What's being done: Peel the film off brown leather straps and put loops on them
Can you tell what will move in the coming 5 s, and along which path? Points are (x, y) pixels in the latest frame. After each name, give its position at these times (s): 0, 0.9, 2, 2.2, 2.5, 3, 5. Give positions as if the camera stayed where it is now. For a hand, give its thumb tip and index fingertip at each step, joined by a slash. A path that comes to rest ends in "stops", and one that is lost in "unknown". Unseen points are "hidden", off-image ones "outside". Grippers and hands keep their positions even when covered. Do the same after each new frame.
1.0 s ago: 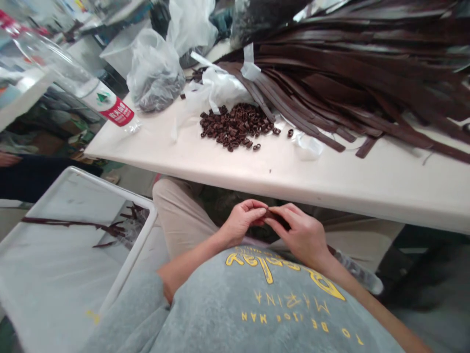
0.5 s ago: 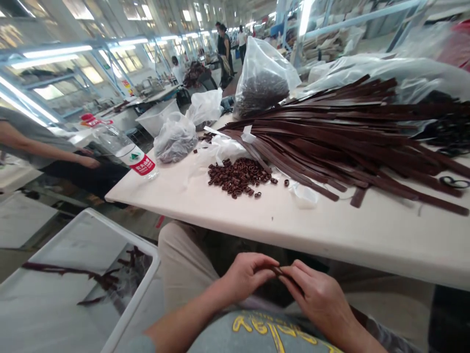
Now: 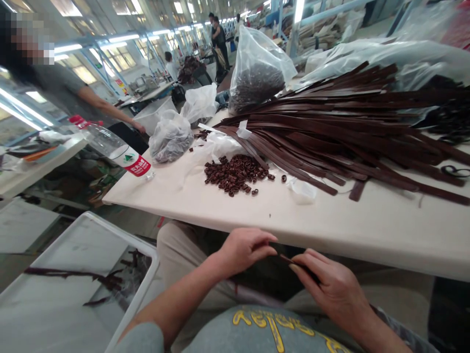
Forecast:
brown leather strap: (292, 263) (313, 233) (287, 244) (280, 245) (284, 249) (286, 258) (169, 182)
small brown leather loop: hidden (271, 210) (274, 235) (272, 237) (281, 247) (276, 248) hidden
left hand: (274, 250)/(275, 242) (272, 212)/(272, 205) (273, 235)/(271, 231) (272, 236)/(270, 233) (279, 248)/(279, 244) (275, 250)/(275, 243) (127, 224)/(129, 206)
right hand: (292, 265)/(290, 267) (305, 230)/(303, 233) (288, 249)/(287, 251) (285, 252)/(287, 259) (282, 255)/(283, 260) (294, 269)/(302, 285) unknown

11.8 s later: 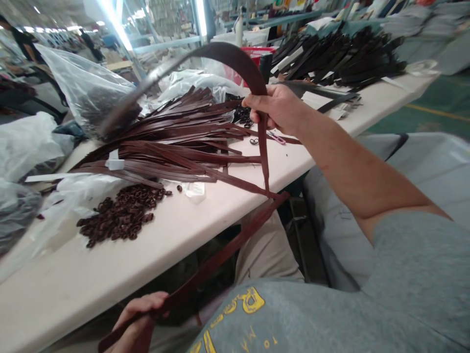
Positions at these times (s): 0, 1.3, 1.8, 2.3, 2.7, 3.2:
brown leather strap: (213, 262) hidden (281, 223) (259, 220) (247, 223) (249, 211)
brown leather strap: (239, 61) (254, 180) stops
pink thread snips: (277, 138) (277, 138) (278, 134) (294, 140) (314, 147) (284, 207)
right hand: (250, 95)/(246, 111) (217, 161)/(220, 161) (272, 138)/(275, 136) unknown

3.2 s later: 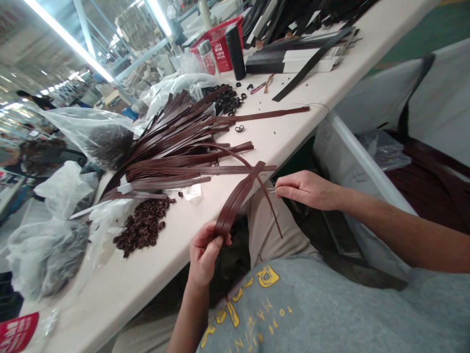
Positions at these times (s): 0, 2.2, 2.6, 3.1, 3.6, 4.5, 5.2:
brown leather strap: (235, 203) hidden (231, 262) (254, 267) (252, 269) (241, 244) (252, 243)
pink thread snips: (275, 189) (257, 115) (255, 127) stops
right hand: (275, 190)/(284, 201) (248, 110)/(246, 107) (231, 259)/(234, 249) (301, 245)/(324, 252) unknown

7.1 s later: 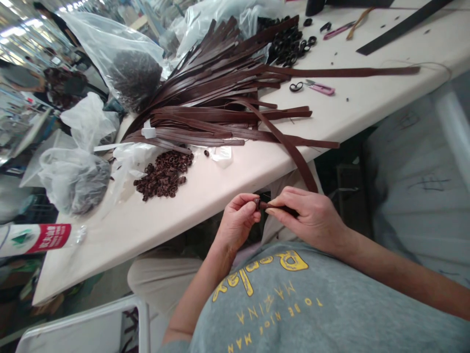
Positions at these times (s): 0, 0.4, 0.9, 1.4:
brown leather strap: (283, 209) (281, 211) (269, 211) (265, 215)
small brown leather loop: (258, 203) (264, 207) (255, 209) (256, 212)
left hand: (257, 203)/(256, 199) (267, 213)/(263, 203) (253, 210)/(249, 206) (254, 210)/(251, 208)
right hand: (270, 208)/(269, 210) (268, 209)/(270, 216) (268, 215)/(273, 217) (265, 219)/(276, 222)

